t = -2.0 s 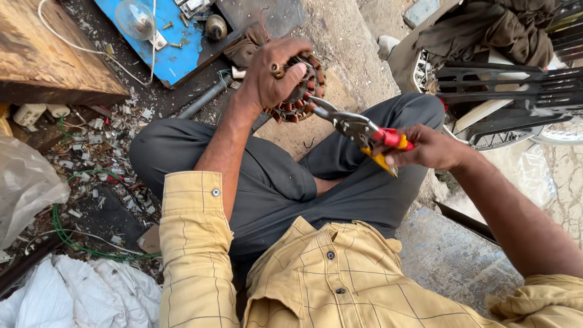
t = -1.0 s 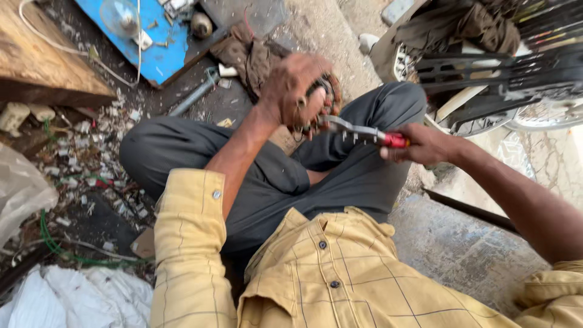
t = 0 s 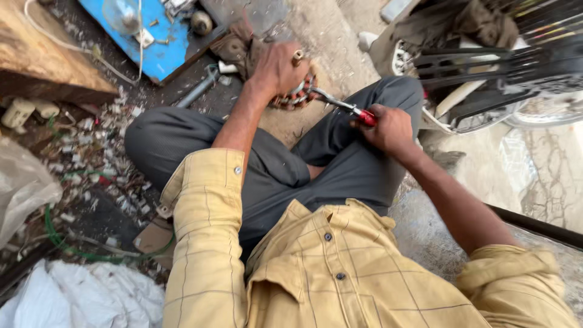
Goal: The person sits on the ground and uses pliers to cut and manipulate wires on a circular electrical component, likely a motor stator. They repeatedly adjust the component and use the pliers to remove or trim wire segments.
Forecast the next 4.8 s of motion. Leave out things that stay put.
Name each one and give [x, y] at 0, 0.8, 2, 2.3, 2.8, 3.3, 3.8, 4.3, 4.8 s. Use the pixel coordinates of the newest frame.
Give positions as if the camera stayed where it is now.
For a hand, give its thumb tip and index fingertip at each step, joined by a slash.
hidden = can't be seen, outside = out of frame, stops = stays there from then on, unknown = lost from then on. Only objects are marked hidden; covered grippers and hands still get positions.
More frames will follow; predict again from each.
round copper-wound motor stator: [292, 84] [305, 75] [278, 66] [273, 55] [279, 59] [298, 66] [294, 90] [281, 61] [298, 65]
red and yellow handled cutting pliers: [350, 108] [352, 108] [370, 69] [373, 95] [356, 106] [355, 111] [350, 132] [368, 97] [356, 115]
left hand: [303, 61]/[292, 61] [305, 63]/[305, 48] [280, 34]/[294, 38] [259, 28]/[268, 30] [276, 38]/[272, 26] [297, 50]/[297, 37] [302, 51]/[299, 52] [275, 35]/[275, 27] [295, 47]/[298, 40]
right hand: [353, 125]/[369, 117] [359, 122]/[372, 116] [361, 96]/[380, 88] [380, 117]/[405, 117] [375, 139]/[368, 131] [371, 141]/[365, 131] [358, 138]/[367, 127] [376, 129]/[375, 124] [371, 142]/[369, 138]

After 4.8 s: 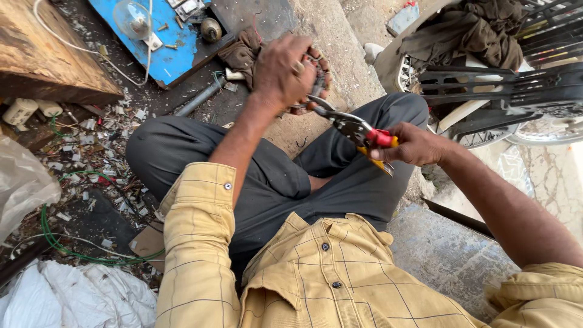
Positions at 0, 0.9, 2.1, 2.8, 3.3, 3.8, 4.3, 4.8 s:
round copper-wound motor stator: [304, 77] [323, 89] [300, 75] [303, 76] [322, 82] [333, 85] [301, 84] [293, 65]
red and yellow handled cutting pliers: [359, 129] [360, 135] [365, 118] [362, 123] [360, 130] [365, 132] [374, 105] [379, 107]
left hand: [303, 60]/[306, 52] [314, 80]/[322, 53] [298, 53]/[293, 42] [300, 53]/[299, 43] [321, 73]/[322, 46] [328, 78]/[330, 44] [300, 63]/[297, 57] [292, 40]/[285, 32]
right hand: [373, 157]/[372, 152] [365, 155]/[377, 151] [379, 148]/[382, 147] [379, 155]/[376, 151] [364, 152]/[379, 148] [371, 161]/[379, 153] [378, 128]/[393, 120] [391, 144]/[388, 140]

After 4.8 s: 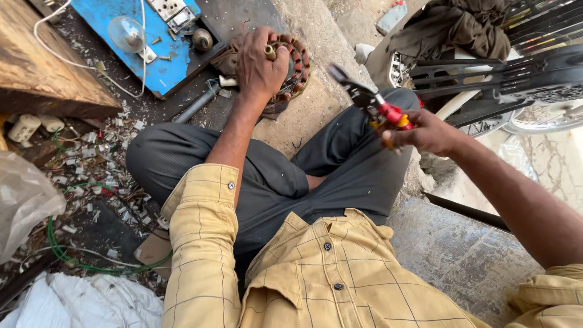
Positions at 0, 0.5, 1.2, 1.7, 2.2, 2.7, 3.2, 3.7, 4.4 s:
round copper-wound motor stator: [283, 68] [284, 67] [320, 76] [299, 88] [294, 80] [281, 75] [281, 68] [292, 72] [280, 66]
red and yellow handled cutting pliers: [372, 103] [355, 114] [364, 128] [348, 124] [347, 113] [359, 108] [343, 122] [333, 117] [346, 106]
left hand: [280, 43]/[273, 37] [282, 42]/[274, 29] [314, 71]/[310, 44] [298, 66]/[293, 62] [297, 63]/[288, 52] [280, 48]/[268, 48] [276, 42]/[265, 44] [290, 51]/[279, 37] [266, 36]/[269, 41]
right hand: [385, 138]/[383, 135] [374, 145]/[374, 141] [376, 159]/[379, 148] [358, 144]/[375, 136] [356, 127]/[371, 122] [365, 133]/[380, 123] [349, 146]/[358, 143] [344, 138]/[358, 134] [347, 118]/[360, 108]

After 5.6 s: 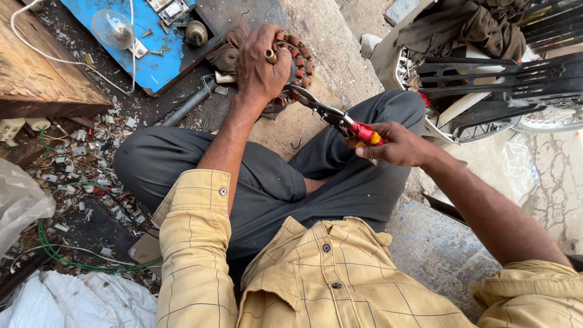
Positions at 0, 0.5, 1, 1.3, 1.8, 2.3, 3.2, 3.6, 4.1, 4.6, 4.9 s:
round copper-wound motor stator: [286, 69] [326, 78] [307, 83] [292, 81] [279, 68] [284, 66] [330, 84] [295, 89] [288, 68] [292, 65] [305, 73]
red and yellow handled cutting pliers: [342, 121] [356, 132] [349, 124] [341, 116] [376, 88] [358, 115] [369, 136] [363, 131] [376, 116] [363, 122] [360, 126]
left hand: [279, 47]/[277, 32] [312, 72]/[314, 42] [303, 71]/[299, 61] [304, 55]/[295, 49] [274, 39]/[273, 27] [281, 48]/[279, 28] [324, 78]/[332, 49] [297, 62]/[298, 52] [293, 50]/[283, 32] [296, 49]/[286, 26] [304, 51]/[307, 33]
right hand: [358, 155]/[352, 146] [360, 154]/[373, 135] [356, 147]/[371, 137] [350, 129]/[369, 127] [377, 114]/[393, 111] [374, 146]/[379, 143] [377, 166]/[382, 160] [368, 143]/[382, 129] [384, 152]/[388, 148] [376, 153]/[386, 156] [374, 155]/[371, 155]

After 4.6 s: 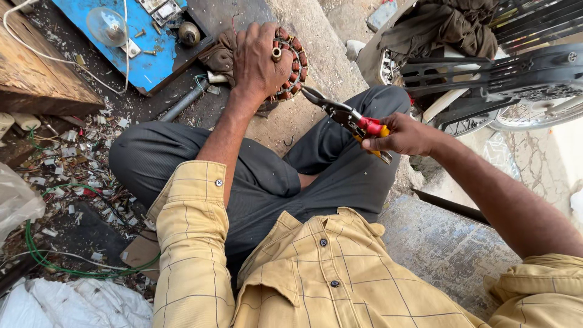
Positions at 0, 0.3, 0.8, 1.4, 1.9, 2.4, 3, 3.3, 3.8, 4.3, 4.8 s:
round copper-wound motor stator: [281, 64] [293, 72] [288, 88] [281, 65] [291, 70] [293, 82] [278, 63] [281, 62] [300, 66] [272, 71] [275, 62]
red and yellow handled cutting pliers: [351, 118] [347, 121] [339, 140] [362, 113] [344, 120] [347, 125] [361, 105] [348, 115] [348, 118] [356, 98] [342, 109]
left hand: [284, 48]/[274, 27] [291, 50]/[293, 33] [294, 54]/[288, 63] [278, 41]/[277, 30] [288, 50]/[290, 33] [295, 60]/[289, 49] [277, 33]/[272, 30] [281, 38]/[271, 29] [294, 52]/[290, 27] [269, 47]/[263, 40] [276, 44]/[264, 26]
right hand: [364, 146]/[374, 149] [362, 147]/[360, 149] [354, 144]/[362, 138] [369, 143]/[371, 143] [361, 147]/[362, 147] [353, 140]/[364, 135] [367, 134]/[371, 131] [362, 143]/[366, 143] [358, 147]/[362, 138] [357, 118]/[375, 111] [353, 137]/[361, 135]

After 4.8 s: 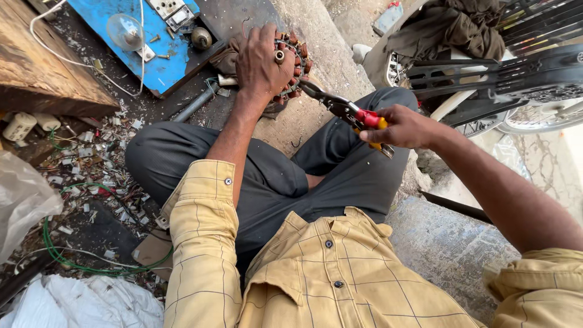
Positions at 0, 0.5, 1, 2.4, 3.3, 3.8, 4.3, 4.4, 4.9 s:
round copper-wound motor stator: [284, 66] [304, 74] [283, 87] [289, 59] [302, 69] [307, 79] [301, 86] [290, 86] [261, 71]
red and yellow handled cutting pliers: [351, 111] [354, 116] [362, 119] [377, 102] [356, 112] [347, 117] [344, 119] [351, 118] [315, 101]
left hand: [285, 48]/[274, 30] [303, 55]/[296, 37] [287, 58]/[278, 56] [273, 39]/[277, 24] [300, 55]/[294, 28] [312, 65]/[306, 41] [305, 70]/[298, 58] [295, 71]/[283, 56] [294, 87]/[285, 51]
right hand: [361, 139]/[370, 137] [367, 143]/[366, 136] [363, 133]/[375, 124] [396, 141]/[390, 132] [373, 142]/[374, 134] [350, 138]/[369, 134] [350, 139]/[367, 133] [356, 139]/[373, 135] [310, 127]/[295, 132]

